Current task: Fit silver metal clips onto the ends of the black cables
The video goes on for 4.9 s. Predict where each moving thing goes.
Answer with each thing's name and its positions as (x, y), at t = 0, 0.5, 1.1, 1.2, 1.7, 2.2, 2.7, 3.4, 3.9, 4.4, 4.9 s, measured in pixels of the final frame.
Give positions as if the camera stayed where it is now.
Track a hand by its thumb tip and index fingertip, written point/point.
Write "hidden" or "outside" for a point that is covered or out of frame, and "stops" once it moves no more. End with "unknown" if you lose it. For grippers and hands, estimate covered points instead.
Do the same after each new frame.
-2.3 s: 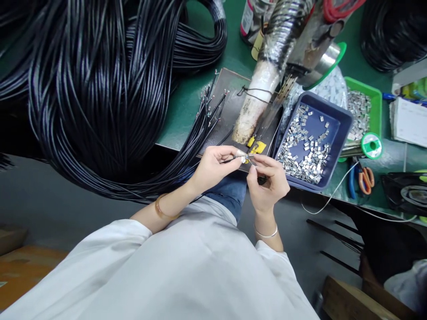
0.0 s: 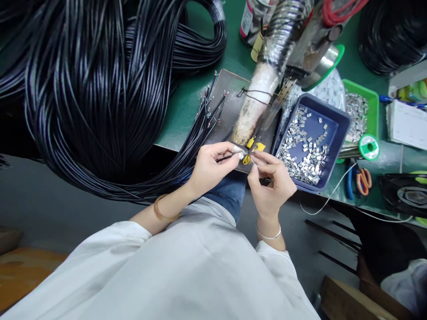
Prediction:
black cable: (227, 157) (226, 157) (225, 159) (225, 159) (223, 194) hidden hidden hidden hidden hidden hidden
black cable: hidden hidden hidden hidden hidden (204, 116) (232, 180) (229, 168) (232, 170) (230, 165) (231, 165)
silver metal clip: (251, 154) (250, 154) (250, 156) (250, 156) (240, 196) hidden hidden hidden hidden hidden hidden
thin silver solder wire: (326, 202) (326, 200) (328, 199) (327, 198) (337, 180) (336, 186) (336, 188) (331, 202) (330, 203) (327, 202) (326, 200)
left hand: (245, 157)/(242, 158) (244, 158)/(244, 158) (241, 160)/(240, 161) (241, 160)/(240, 162) (229, 194)/(230, 197) (211, 142)/(214, 141) (250, 188)/(249, 183) (247, 168)/(247, 170) (252, 171)/(244, 178) (249, 169)/(245, 168) (244, 166)/(241, 168)
right hand: (252, 167)/(253, 171) (252, 168)/(253, 171) (252, 170)/(253, 173) (251, 170)/(253, 172) (337, 200)/(332, 203) (293, 157)/(295, 160) (303, 154)/(302, 156) (251, 167)/(250, 166) (251, 169)/(250, 170) (261, 173)/(260, 175) (257, 171)/(259, 172)

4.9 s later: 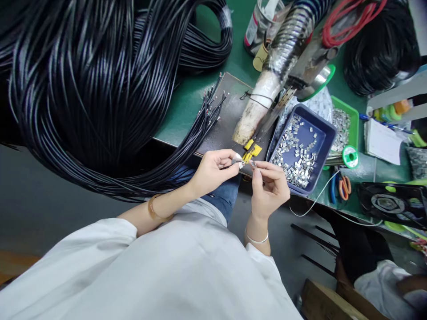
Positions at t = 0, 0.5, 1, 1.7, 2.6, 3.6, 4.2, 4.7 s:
silver metal clip: (252, 164) (252, 162) (250, 160) (248, 157) stops
left hand: (242, 166)/(240, 167) (247, 166)/(244, 167) (245, 165)/(241, 167) (247, 161)/(245, 160) stops
right hand: (254, 171)/(256, 172) (257, 171)/(257, 169) (253, 170)/(254, 170) (248, 167)/(249, 167) (248, 166)/(248, 167) stops

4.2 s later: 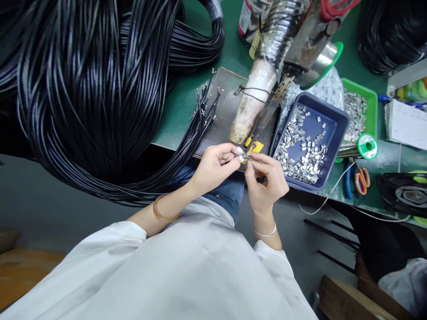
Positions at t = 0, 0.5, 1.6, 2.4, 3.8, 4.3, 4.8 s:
black cable: (228, 159) (226, 160) (223, 159) (227, 172) (228, 157) (228, 157) (225, 193)
silver metal clip: (248, 156) (247, 154) (244, 155) (242, 168) (249, 153) (248, 156) (239, 195)
thin silver solder wire: (325, 200) (324, 199) (323, 195) (322, 203) (325, 198) (327, 197) (336, 183)
left hand: (244, 161)/(241, 161) (243, 159)/(244, 160) (238, 160)/(242, 160) (237, 173)/(236, 175) (243, 158)/(244, 160) (243, 158)/(243, 161) (233, 195)/(237, 196)
right hand: (248, 165)/(249, 165) (248, 163)/(248, 163) (247, 165)/(247, 166) (245, 172)/(243, 171) (249, 163)/(250, 164) (247, 169)/(249, 173) unknown

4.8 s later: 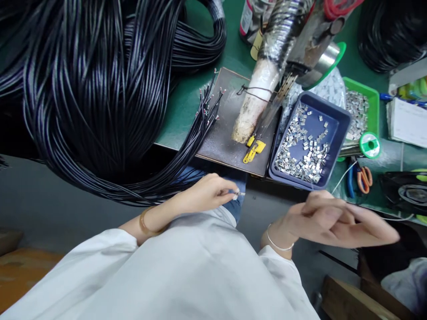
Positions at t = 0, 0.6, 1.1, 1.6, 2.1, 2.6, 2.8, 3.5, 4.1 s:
black cable: hidden hidden hidden hidden hidden hidden (181, 129) (232, 166) (231, 170)
silver metal clip: hidden hidden (306, 158) (305, 147) (303, 147) (303, 148) (303, 147) (253, 161) (251, 167)
bunch of black cable ends: (201, 126) (195, 135) (187, 150) (194, 145) (184, 111) (192, 111) (195, 117) stops
thin silver solder wire: (340, 182) (347, 171) (338, 184) (329, 199) (331, 195) (328, 199) (325, 201) (323, 198) (319, 198)
left hand: (236, 194)/(240, 195) (194, 154)/(198, 143) (145, 134)/(141, 137) (189, 167)/(185, 140) (172, 121)/(177, 111) (203, 127)/(205, 122) (191, 134)/(193, 129) (250, 168)/(252, 168) (250, 170)/(245, 180)

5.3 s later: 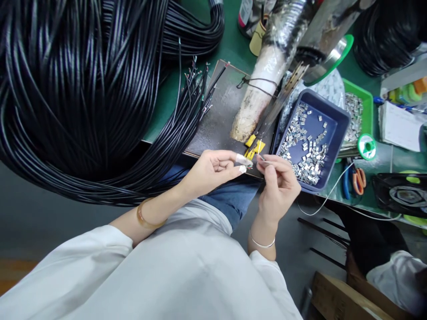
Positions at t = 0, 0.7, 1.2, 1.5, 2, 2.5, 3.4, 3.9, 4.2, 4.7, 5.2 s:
black cable: (230, 164) (228, 159) (229, 156) (229, 154) (229, 155) (228, 156) (228, 166) (229, 166) (237, 168) (227, 160) (229, 156)
silver metal clip: (260, 159) (251, 159) (251, 154) (250, 153) (252, 155) (250, 155) (253, 164) (248, 165) (250, 164) (250, 157) (251, 154)
left hand: (252, 173)/(249, 169) (247, 163)/(245, 164) (248, 158)/(249, 160) (248, 156)/(249, 157) (246, 158)/(248, 161) (245, 159)/(247, 161) (248, 172)/(245, 172) (243, 170)/(249, 172) (240, 171)/(248, 170) (243, 160)/(244, 165) (247, 159)/(248, 160)
right hand: (266, 166)/(264, 165) (255, 169)/(257, 168) (250, 166)/(251, 167) (249, 165)/(249, 164) (250, 164)/(251, 162) (249, 165)/(252, 165) (256, 165)/(258, 166) (245, 172)/(245, 173) (252, 169)/(253, 171) (251, 167)/(253, 166) (248, 165)/(250, 165)

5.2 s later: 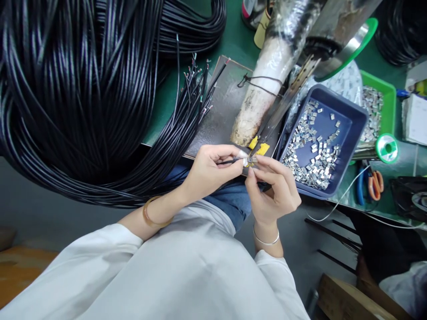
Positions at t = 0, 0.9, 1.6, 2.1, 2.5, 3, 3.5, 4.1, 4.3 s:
black cable: hidden (186, 111) (228, 168) (233, 169) (229, 175) (234, 181) (229, 169) (228, 162) (228, 160)
silver metal clip: hidden hidden hidden (281, 178) (253, 169) (255, 176) (253, 169) (251, 160) (250, 157)
thin silver solder wire: (335, 206) (354, 193) (372, 170) (361, 191) (340, 216) (337, 217) (336, 215) (336, 209) (336, 208)
left hand: (249, 165)/(250, 165) (196, 121)/(194, 107) (240, 174)/(239, 173) (249, 174)/(245, 174) (254, 181)/(251, 178) (252, 181)/(248, 187) (253, 175)/(246, 172) (250, 167)/(248, 170) (251, 164)/(249, 165)
right hand: (250, 170)/(251, 171) (345, 199)/(370, 193) (314, 168)/(311, 171) (289, 179)/(295, 184) (255, 174)/(253, 173) (255, 178)/(254, 180) (262, 182)/(261, 178) (251, 173)/(251, 175) (250, 171)/(250, 174)

